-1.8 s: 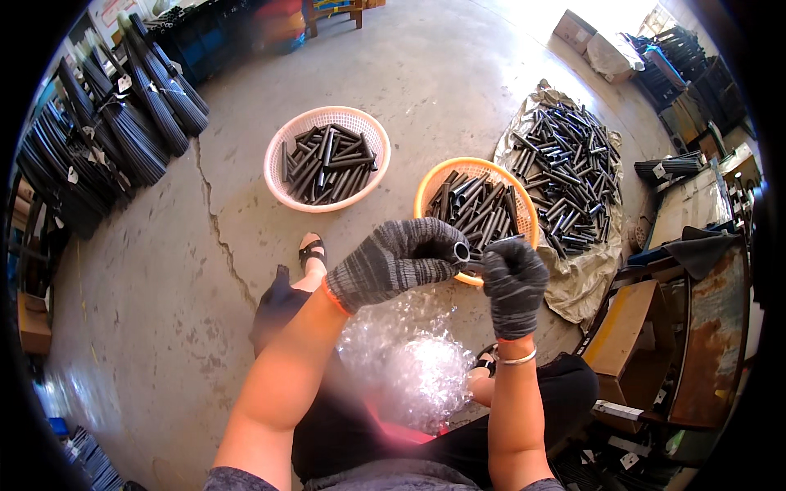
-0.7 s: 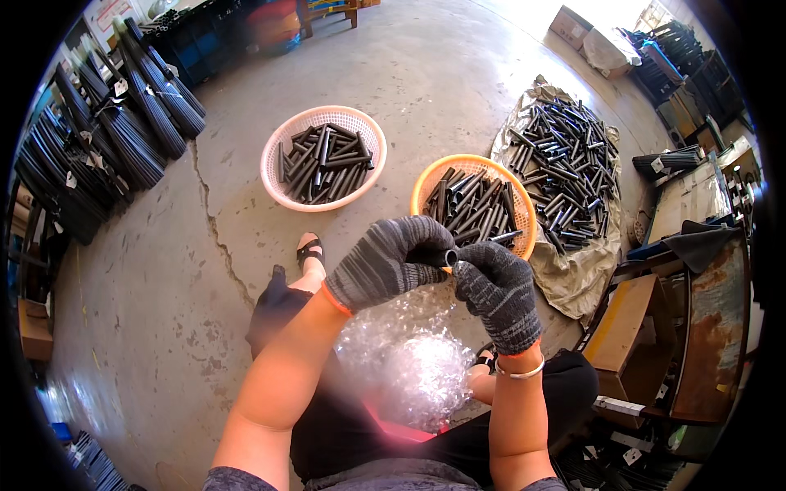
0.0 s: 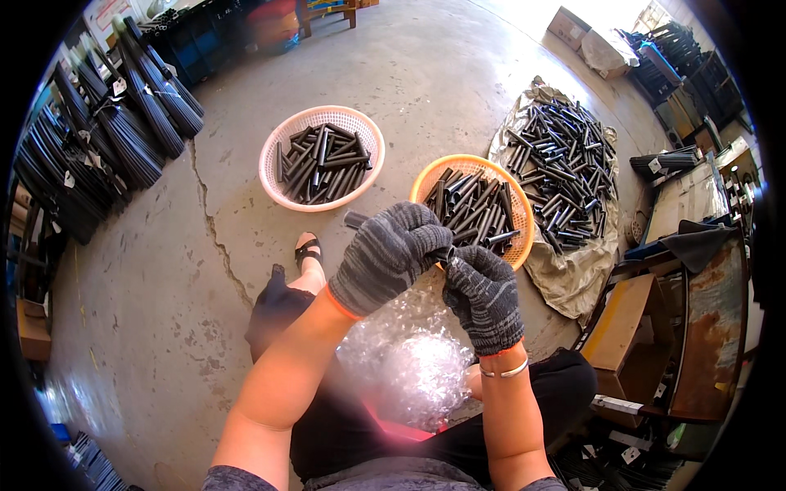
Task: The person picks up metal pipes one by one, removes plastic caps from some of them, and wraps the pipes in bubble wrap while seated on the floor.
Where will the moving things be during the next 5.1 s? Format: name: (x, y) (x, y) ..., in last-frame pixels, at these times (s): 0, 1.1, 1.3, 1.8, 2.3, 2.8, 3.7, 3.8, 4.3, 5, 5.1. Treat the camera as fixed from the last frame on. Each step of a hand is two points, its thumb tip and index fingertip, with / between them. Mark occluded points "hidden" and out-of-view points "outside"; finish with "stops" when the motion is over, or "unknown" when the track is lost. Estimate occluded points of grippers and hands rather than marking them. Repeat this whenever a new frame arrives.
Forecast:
black metal pipe: (403, 239) (410, 222) (418, 227) (412, 231) (418, 302) (447, 344) (473, 348) (471, 349) (466, 357) stops
left hand: (437, 252)/(448, 239) (417, 227)/(424, 202) (418, 231)/(426, 207) (419, 249)/(424, 229) (423, 325)/(427, 298) (456, 362)/(454, 333) (485, 355)/(481, 342) (485, 356)/(480, 345) (478, 370)/(474, 354) stops
right hand: (452, 265)/(454, 267) (617, 328)/(634, 312) (670, 383)/(675, 381) (674, 391)/(672, 395) (678, 383)/(675, 385) (561, 342)/(565, 326) (500, 349)/(506, 337) (496, 349)/(502, 339) stops

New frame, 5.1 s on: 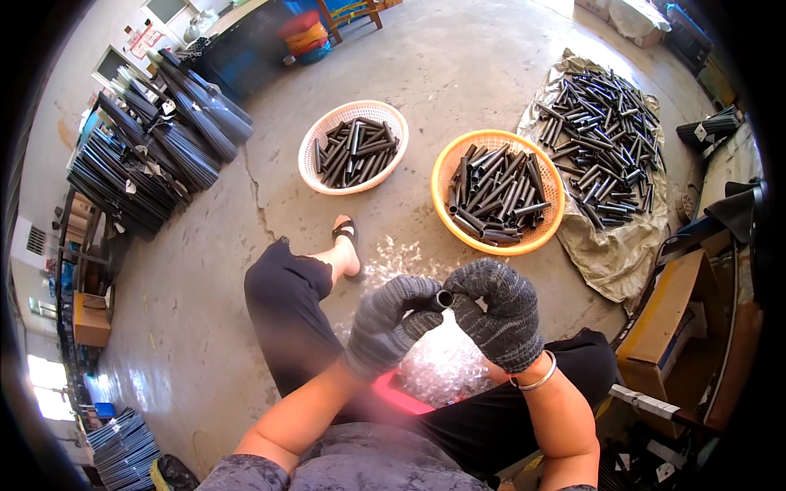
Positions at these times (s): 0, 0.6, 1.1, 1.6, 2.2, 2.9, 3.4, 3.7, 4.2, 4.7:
black metal pipe: (430, 302) (433, 300) (433, 302) (431, 301) (403, 323) (313, 300) (357, 333) (330, 361) (338, 328) (351, 336)
clear plastic film strip: hidden hidden hidden hidden (440, 287) (416, 317) (396, 340) hidden hidden hidden
left hand: (443, 326)/(437, 297) (437, 329)/(436, 295) (439, 317)/(434, 295) (443, 319)/(435, 294) (420, 362)/(423, 316) (329, 312)/(334, 295) (374, 331)/(392, 294) (334, 325)/(366, 295) (344, 295)/(355, 282) (360, 312)/(373, 296)
right hand: (462, 300)/(457, 290) (462, 307)/(460, 292) (462, 299)/(458, 287) (460, 296)/(459, 288) (475, 272)/(476, 263) (568, 228)/(572, 230) (408, 344)/(403, 341) (438, 319)/(448, 310) (714, 402)/(720, 395) (702, 413)/(703, 410)

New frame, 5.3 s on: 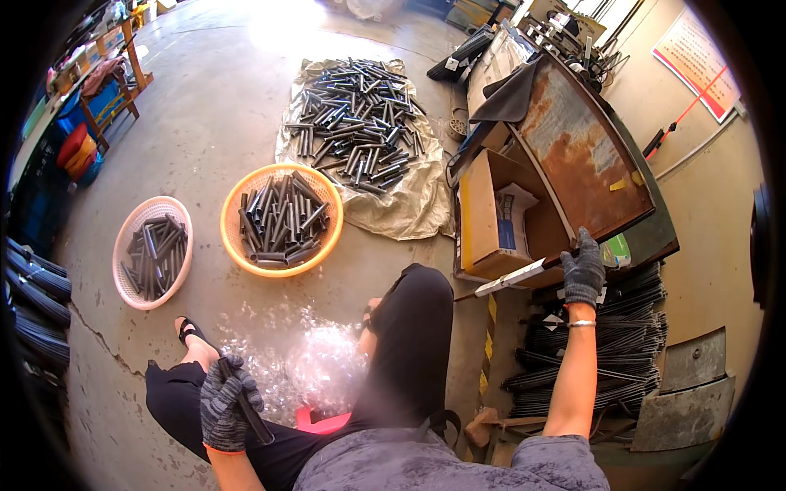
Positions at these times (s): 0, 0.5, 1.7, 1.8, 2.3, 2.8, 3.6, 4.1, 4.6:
black metal pipe: (246, 401) (251, 408) (218, 387) (230, 381) (227, 384) (210, 391) (215, 389) (224, 384) (238, 379)
left hand: (234, 378)/(237, 363) (238, 382)/(241, 368) (229, 384)/(228, 374) (240, 379)/(240, 365) (239, 388)/(241, 370) (224, 391)/(224, 374) (225, 392)/(228, 373) (235, 397)/(237, 375) (243, 396)/(246, 374)
right hand: (569, 253)/(583, 231) (256, 373)/(242, 364) (290, 332)/(288, 308) (263, 359)/(251, 322) (280, 372)/(261, 356) (315, 326)/(303, 312) (309, 342)/(308, 328) (285, 346)/(276, 325) (273, 381)/(251, 352)

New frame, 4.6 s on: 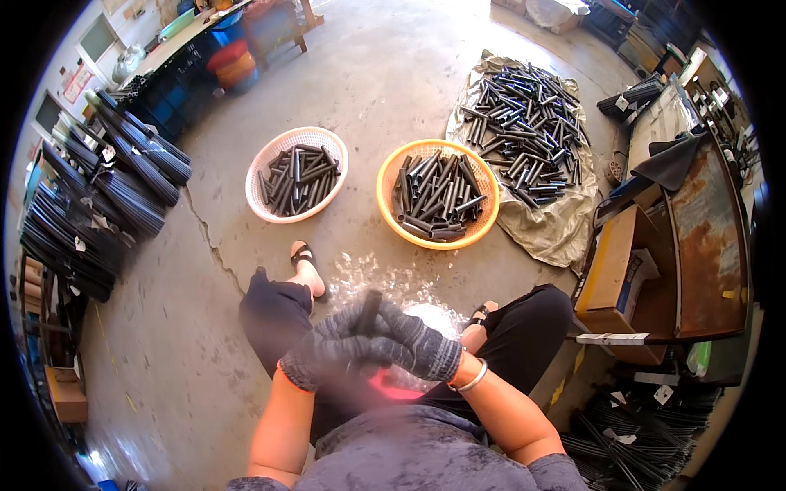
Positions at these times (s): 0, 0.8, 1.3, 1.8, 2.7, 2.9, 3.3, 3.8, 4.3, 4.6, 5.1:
black metal pipe: (366, 323) (365, 323) (356, 325) (308, 331) (329, 329) (359, 327) (366, 323) (340, 312) (325, 312) (355, 313) (327, 313)
clear plastic film strip: hidden hidden (389, 311) (455, 278) (407, 314) (395, 323) (395, 320) (413, 300) (450, 279) (407, 309) hidden
left hand: (365, 341)/(374, 321) (361, 346)/(369, 324) (352, 349)/(360, 323) (329, 359)/(332, 333) (347, 355)/(348, 337) (360, 352)/(369, 324) (367, 354)/(376, 331) (352, 353)/(358, 326) (343, 351)/(351, 327) (352, 354)/(363, 327) (341, 355)/(351, 333)
right hand: (390, 337)/(384, 303) (394, 330)/(385, 297) (410, 324)/(399, 302) (460, 296)/(462, 286) (443, 298)/(446, 275) (415, 329)/(406, 309) (416, 324)/(410, 304) (446, 302)/(445, 290) (452, 306)/(449, 288) (417, 320)/(414, 306) (450, 311)/(448, 300)

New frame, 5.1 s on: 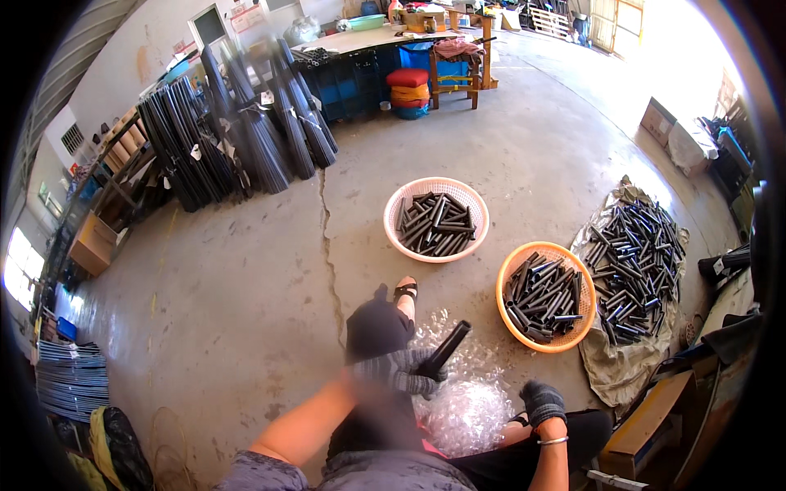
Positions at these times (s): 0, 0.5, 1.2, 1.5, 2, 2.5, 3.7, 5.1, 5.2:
black metal pipe: (442, 354) (441, 355) (461, 362) (464, 356) (475, 364) (460, 358) (466, 359) (454, 352) (438, 353)
left hand: (436, 392)/(450, 378) (436, 395)/(451, 376) (445, 394)/(463, 377) (447, 396)/(462, 380) (457, 403)/(476, 381) (459, 393)/(473, 378) (454, 393)/(469, 382) (451, 390)/(464, 378) (446, 390)/(459, 378)
right hand: (515, 398)/(517, 389) (498, 396)/(504, 374) (490, 391)/(493, 373) (485, 389)/(487, 377) (484, 401)/(501, 353) (457, 404)/(462, 366) (465, 401)/(469, 376) (466, 399)/(462, 386) (482, 390)/(479, 383)

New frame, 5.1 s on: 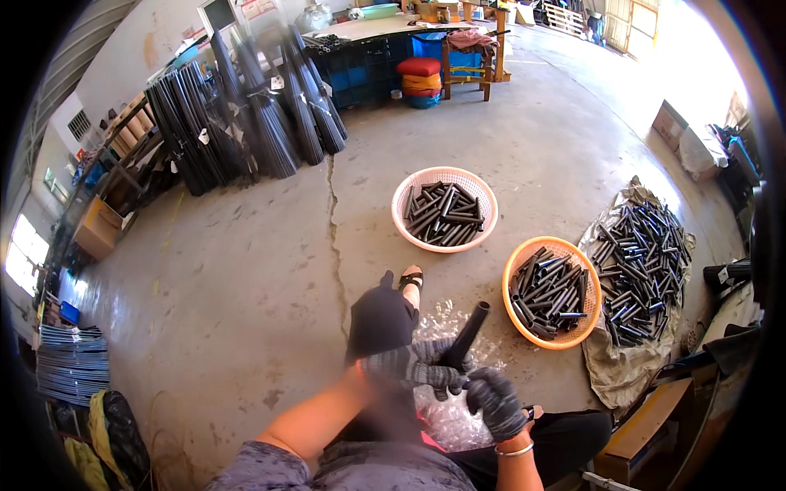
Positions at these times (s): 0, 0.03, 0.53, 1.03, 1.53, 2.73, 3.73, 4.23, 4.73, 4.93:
black metal pipe: (461, 344) (445, 344) (456, 349) (380, 292) (388, 299) (401, 301) (389, 274) (410, 294) (435, 291) (413, 283)
left hand: (456, 382)/(470, 370) (451, 383)/(464, 371) (457, 382)/(472, 369) (416, 305)/(425, 303) (421, 324)/(427, 304) (436, 328)/(440, 312) (412, 287)/(420, 278) (434, 314)/(437, 300) (456, 314)/(462, 298) (437, 305)/(441, 288)
right hand: (470, 392)/(466, 379) (487, 385)/(483, 377) (459, 392)/(460, 375) (512, 395)/(529, 377) (494, 386)/(497, 383) (482, 395)/(487, 392) (489, 402)/(495, 393) (466, 380)/(467, 379) (464, 375)/(499, 321) (464, 368)/(469, 357)

